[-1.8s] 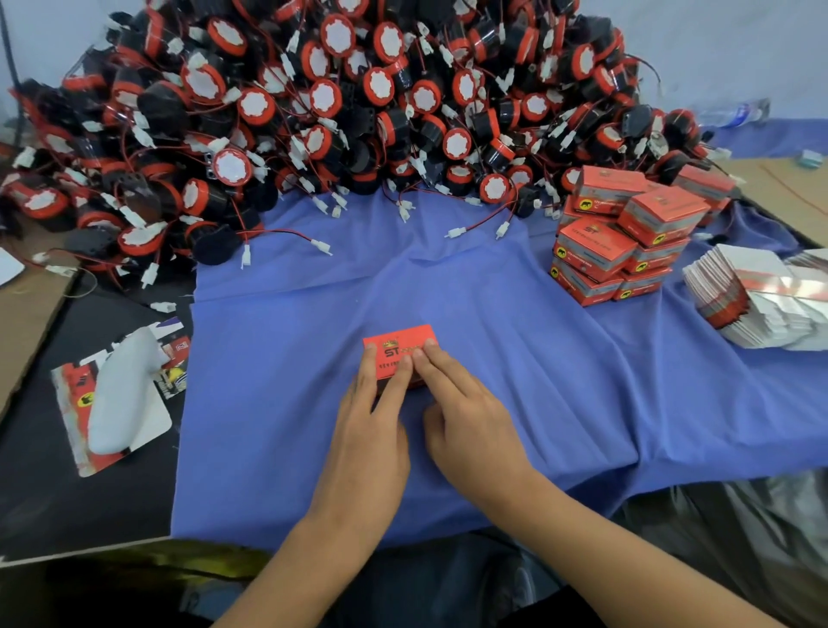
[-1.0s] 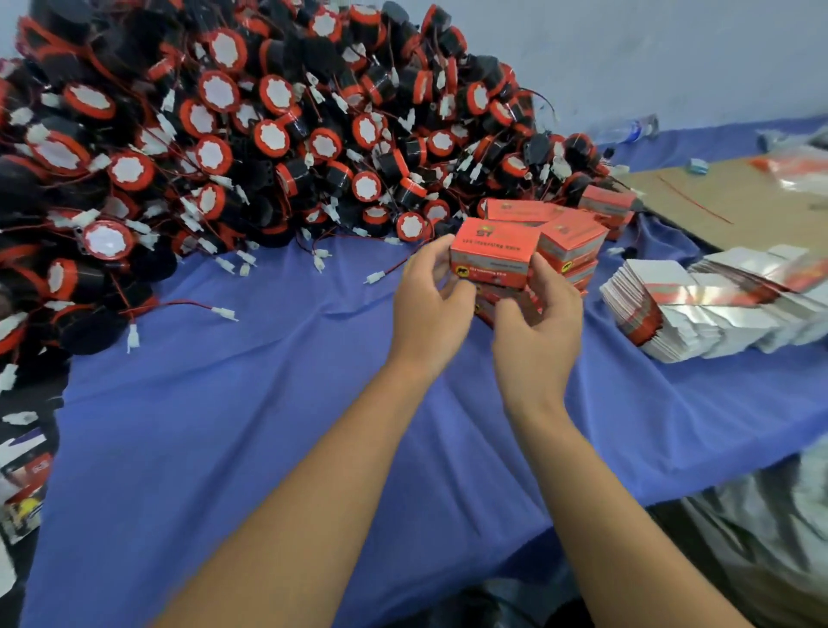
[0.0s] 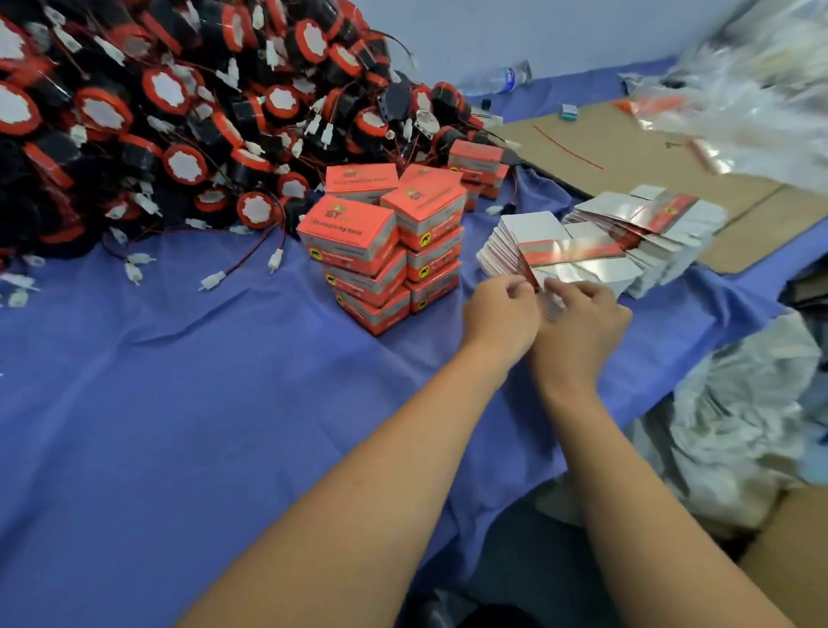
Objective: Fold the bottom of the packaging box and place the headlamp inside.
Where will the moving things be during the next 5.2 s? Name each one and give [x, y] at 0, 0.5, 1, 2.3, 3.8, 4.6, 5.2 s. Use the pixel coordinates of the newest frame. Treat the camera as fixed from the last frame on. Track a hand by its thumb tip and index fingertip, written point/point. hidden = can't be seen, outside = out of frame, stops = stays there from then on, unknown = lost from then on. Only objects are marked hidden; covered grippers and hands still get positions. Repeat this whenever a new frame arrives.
red and white folding box: [556, 249] [546, 257] [554, 311] [103, 481] [100, 531] [57, 538] [63, 547]
left hand: [521, 290]/[536, 290] [524, 284]/[532, 284] [511, 336]/[497, 311] [15, 550]/[24, 483] [41, 609]/outside [24, 581]/[57, 517] [15, 593]/outside
right hand: [540, 296]/[551, 278] [529, 308]/[525, 300] [603, 318]/[621, 290] [221, 464]/[142, 417] [139, 496]/[149, 467] [78, 544]/[99, 494] [96, 555]/[113, 488]

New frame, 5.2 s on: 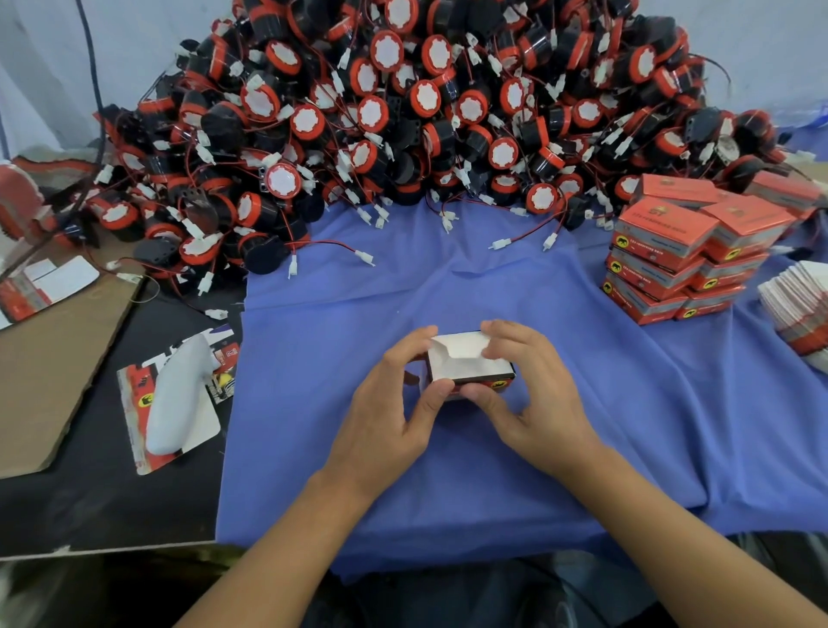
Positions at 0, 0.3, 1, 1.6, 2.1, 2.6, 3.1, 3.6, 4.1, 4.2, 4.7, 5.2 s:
red and white folding box: [468, 364] [468, 364] [465, 361] [465, 351] [455, 355] [458, 351] [465, 354] [459, 346] [453, 347] [452, 349] stops
left hand: [442, 377]/[432, 336] [441, 377]/[453, 350] [443, 377]/[452, 366] [440, 386]/[432, 332] [433, 409]/[443, 350] [451, 393]/[412, 323] [448, 394]/[425, 327] [441, 384]/[412, 324] [435, 379]/[417, 320] [440, 375]/[419, 317] [416, 211]/[412, 198] [435, 172]/[445, 150]
right hand: [469, 380]/[485, 346] [471, 377]/[477, 355] [464, 382]/[471, 359] [462, 388]/[499, 302] [459, 394]/[464, 373] [454, 395]/[452, 370] [454, 397]/[452, 366] [454, 391]/[456, 365] [484, 369]/[485, 336] [497, 354]/[498, 320] [462, 211]/[471, 191] [439, 176]/[441, 135]

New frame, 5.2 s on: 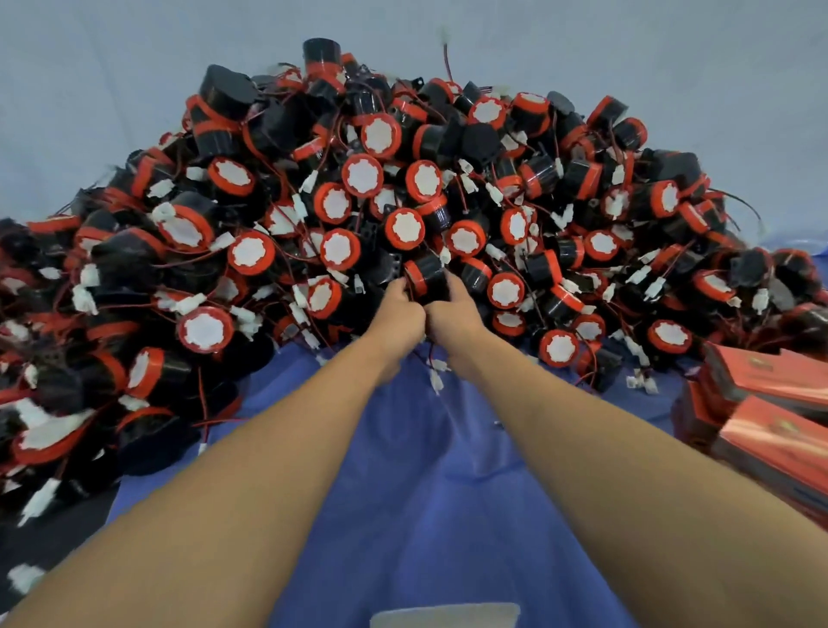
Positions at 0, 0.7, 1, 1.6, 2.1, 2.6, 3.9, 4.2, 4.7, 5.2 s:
red and black headlamp with wire: [426, 276] [468, 411] [487, 460] outside outside outside outside outside outside outside
red and black headlamp with wire: hidden [430, 406] [424, 441] [432, 456] [440, 473] stops
left hand: [421, 314]/[433, 287] [432, 437]/[448, 420] [430, 486]/[421, 454] [393, 552]/[421, 541] outside outside outside outside outside outside
right hand: [426, 319]/[429, 268] [441, 419]/[472, 422] [489, 461]/[483, 479] outside/[500, 521] outside/[463, 612] outside outside outside outside outside

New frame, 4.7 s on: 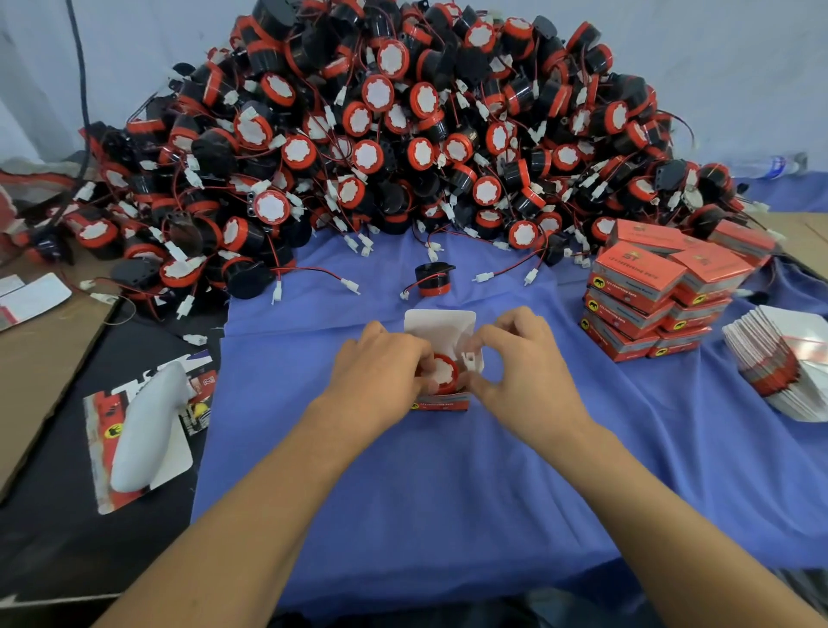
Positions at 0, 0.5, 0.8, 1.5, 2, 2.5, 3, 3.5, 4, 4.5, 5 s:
red and black headlamp with wire: [442, 373] [444, 376] [448, 382] [442, 380] [441, 400] hidden hidden hidden hidden hidden hidden
left hand: [436, 374]/[432, 365] [437, 375]/[427, 380] [437, 381]/[435, 384] [419, 374]/[421, 370] [418, 386]/[407, 366] [418, 406]/[419, 384] [416, 407]/[426, 372] [417, 402]/[420, 395] [414, 402]/[422, 373] [417, 407]/[424, 397] [425, 398]/[427, 362]
right hand: [464, 376]/[466, 351] [475, 348]/[458, 348] [475, 356]/[459, 350] [471, 375]/[472, 347] [467, 378]/[462, 347] [476, 404]/[461, 381] [462, 401]/[452, 364] [458, 399]/[448, 376] [462, 390]/[454, 388] [457, 400]/[451, 399] [469, 396]/[472, 361]

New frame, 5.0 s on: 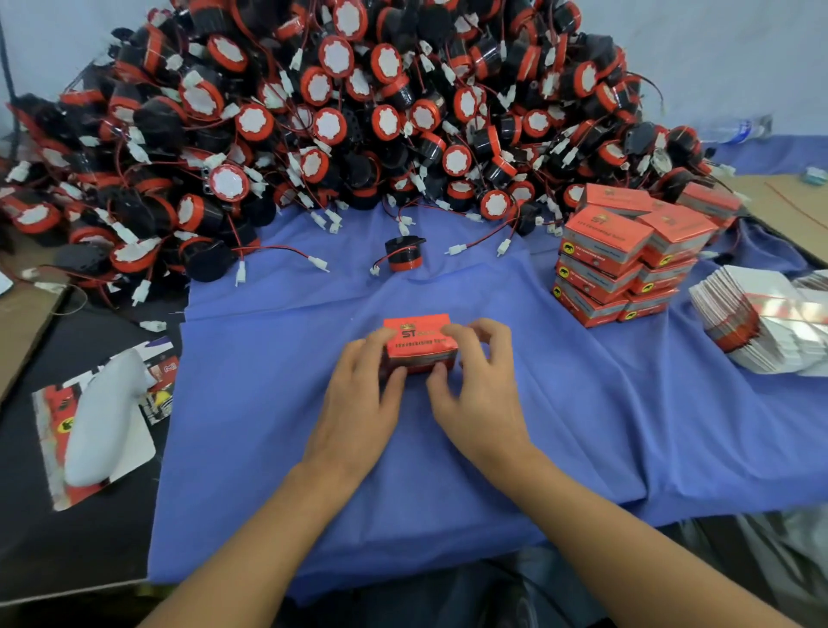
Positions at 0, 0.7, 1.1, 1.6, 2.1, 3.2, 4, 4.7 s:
red and white folding box: [419, 342] [654, 322] stops
red and white folding box: hidden hidden [816, 306] [812, 305] [815, 319] [552, 333] [391, 328] [385, 334]
left hand: [397, 371]/[398, 335] [638, 369]/[649, 319] [635, 363]/[639, 308] [766, 363]/[787, 347] [762, 320]/[745, 313] [483, 354]/[497, 309] [342, 357]/[343, 319] [361, 360]/[352, 324]
right hand: [442, 368]/[443, 332] [672, 339]/[682, 314] [666, 358]/[712, 314] [767, 359]/[786, 338] [768, 346]/[765, 357] [619, 362]/[619, 318] [446, 330]/[439, 308] [448, 342]/[420, 313]

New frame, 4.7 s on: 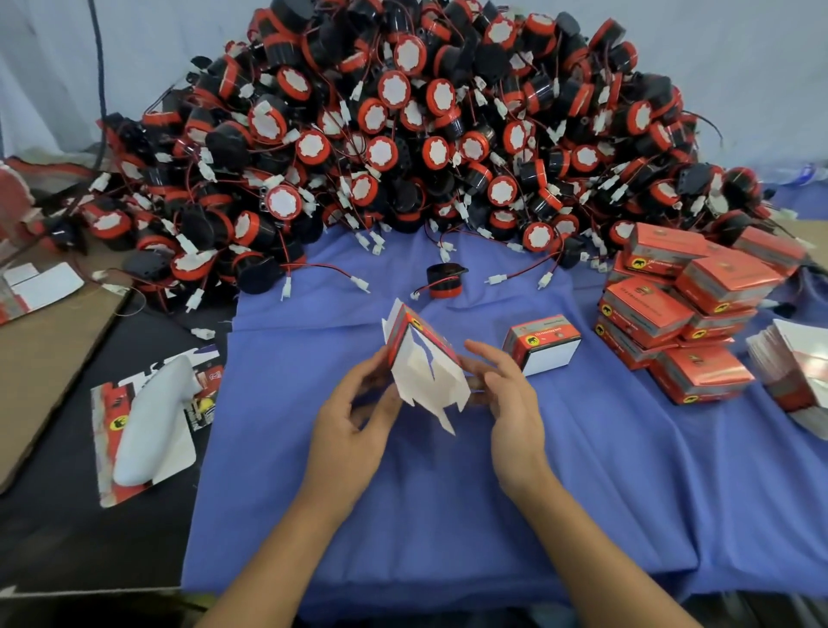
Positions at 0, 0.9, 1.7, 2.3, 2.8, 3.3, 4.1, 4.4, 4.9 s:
red and white folding box: [426, 364] [437, 398] [452, 384] [451, 387] [455, 398] [454, 397] [462, 418] [464, 437] [457, 457]
left hand: [400, 388]/[393, 351] [402, 390]/[398, 358] [428, 378]/[415, 331] [430, 379]/[429, 360] [416, 377]/[450, 366] [435, 384]/[441, 351] [465, 393]/[463, 351] [464, 432]/[465, 363] [460, 475]/[472, 376]
right hand: [488, 378]/[461, 345] [461, 372]/[462, 354] [479, 377]/[481, 329] [472, 372]/[464, 364] [481, 383]/[458, 366] [457, 391]/[462, 355] [513, 367]/[476, 374] [511, 375]/[467, 384] [495, 381]/[452, 405]

